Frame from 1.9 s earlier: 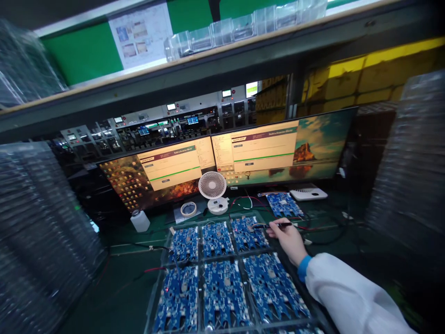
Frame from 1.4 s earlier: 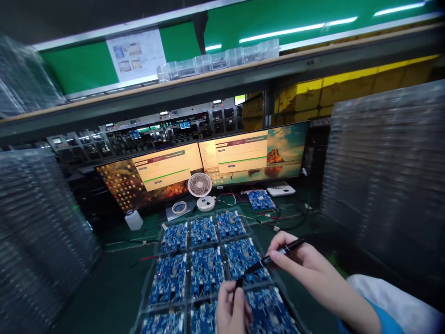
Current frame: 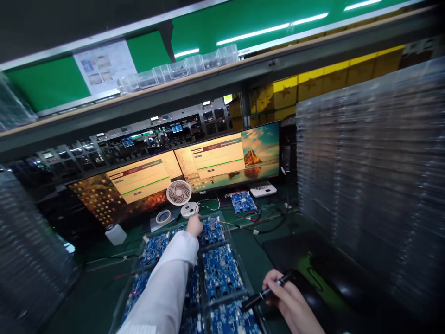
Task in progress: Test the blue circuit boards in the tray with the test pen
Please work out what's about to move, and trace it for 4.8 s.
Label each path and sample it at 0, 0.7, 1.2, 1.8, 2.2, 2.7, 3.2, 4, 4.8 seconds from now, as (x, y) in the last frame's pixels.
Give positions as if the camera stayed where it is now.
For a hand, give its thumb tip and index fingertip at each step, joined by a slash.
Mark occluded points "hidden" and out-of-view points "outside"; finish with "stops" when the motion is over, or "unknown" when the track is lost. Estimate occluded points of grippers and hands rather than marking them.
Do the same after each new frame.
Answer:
black marker pen: (269, 290) (267, 292) (268, 293) (267, 296) (266, 295) (277, 298) (272, 296) (269, 291) (267, 287)
black pen cap: (250, 302) (249, 306) (251, 308) (251, 310) (250, 309) (269, 325) (264, 315) (257, 302) (254, 295)
yellow-ended black test cable: (226, 223) (228, 224) (234, 230) (236, 249) stops
red and black power cable: (235, 219) (235, 219) (235, 219) (235, 219) (235, 219) (217, 230) (206, 255) (206, 224) (213, 229)
left hand: (201, 222)/(201, 217) (212, 227)/(214, 228) (217, 242)/(219, 243) (223, 265)/(224, 264) (224, 267)/(226, 266) (205, 264)/(213, 244) (186, 275)/(189, 280) (200, 253)/(203, 248) (201, 255)/(207, 246)
right hand: (271, 279)/(267, 289) (266, 278)/(264, 290) (267, 278)/(266, 290) (266, 282)/(266, 292) (266, 282)/(265, 291) (273, 275)/(272, 291) (272, 271)/(262, 273) (277, 267)/(266, 271) (275, 267)/(265, 270)

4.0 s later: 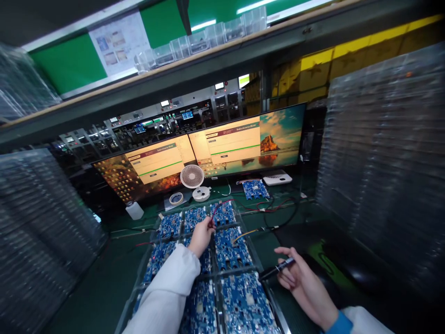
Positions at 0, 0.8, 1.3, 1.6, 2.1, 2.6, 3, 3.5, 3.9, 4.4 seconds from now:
black marker pen: (280, 267) (277, 264) (242, 276) (218, 290) (203, 243) (171, 249) (173, 250) (178, 244) (181, 254) (211, 254)
black pen cap: (267, 276) (263, 269) (226, 293) (203, 314) (163, 272) (164, 274) (166, 274) (163, 272) (166, 266) (194, 264)
left hand: (211, 231)/(215, 227) (212, 233)/(218, 226) (220, 307)/(224, 306) (206, 326)/(211, 317) (161, 276)/(167, 267) (161, 276)/(168, 269) (162, 277)/(170, 270) (160, 275)/(167, 270) (162, 271)/(168, 268) (154, 268)/(157, 261)
right hand: (290, 248)/(277, 250) (287, 247)/(276, 250) (237, 272)/(237, 279) (203, 293)/(209, 304) (190, 241)/(194, 241) (164, 248)/(167, 252) (165, 248)/(171, 253) (169, 242)/(174, 248) (170, 249)/(178, 253) (205, 253)/(210, 255)

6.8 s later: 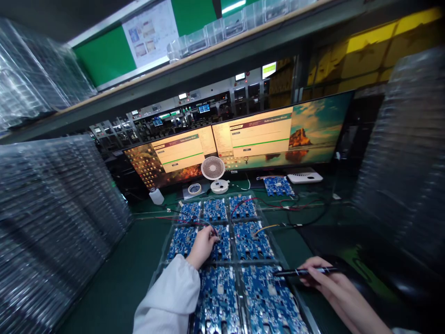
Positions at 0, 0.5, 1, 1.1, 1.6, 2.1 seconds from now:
red and black power cable: (167, 226) (167, 226) (167, 226) (167, 226) (186, 216) (185, 218)
left hand: (216, 238)/(218, 236) (217, 239)/(218, 238) (218, 242)/(219, 241) (217, 240)/(218, 238) (202, 220)/(204, 217) (200, 224)/(202, 222)

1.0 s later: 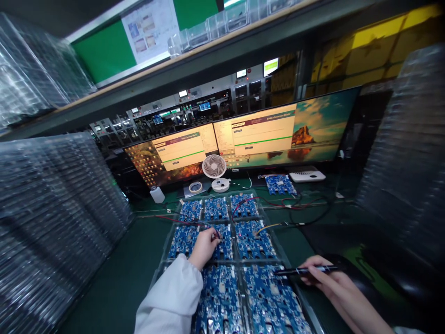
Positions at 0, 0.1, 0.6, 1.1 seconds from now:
red and black power cable: (177, 221) (177, 221) (187, 214) (187, 216)
left hand: (219, 240)/(220, 239) (218, 238)/(220, 236) (203, 218)/(205, 215) (201, 222)/(204, 220)

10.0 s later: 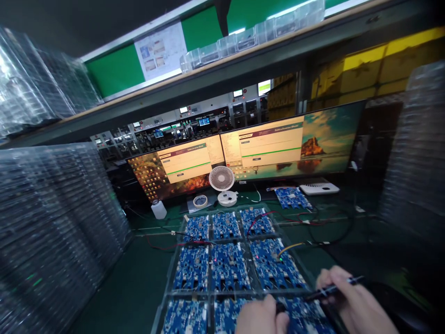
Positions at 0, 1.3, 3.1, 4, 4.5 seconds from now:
black marker pen: (332, 289) (310, 287) (393, 310) hidden hidden
black pen cap: (280, 308) (265, 289) hidden hidden hidden
left hand: (282, 316)/(275, 311) (268, 294)/(270, 288) (271, 305)/(282, 304) (273, 307)/(285, 307) (274, 307)/(286, 309)
right hand: (329, 269)/(328, 292) (309, 279)/(303, 285) (379, 318)/(363, 302) unknown

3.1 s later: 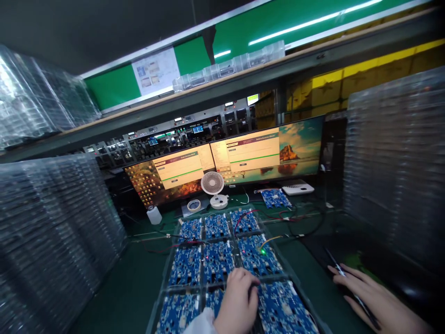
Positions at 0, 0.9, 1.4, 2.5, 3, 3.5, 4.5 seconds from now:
black marker pen: (350, 286) hidden hidden (373, 284) stops
left hand: (252, 289)/(262, 287) (254, 290)/(264, 289) (255, 290)/(265, 291) (219, 255)/(220, 259) (218, 255)/(220, 261) (219, 257)/(218, 261) (236, 236)/(232, 224)

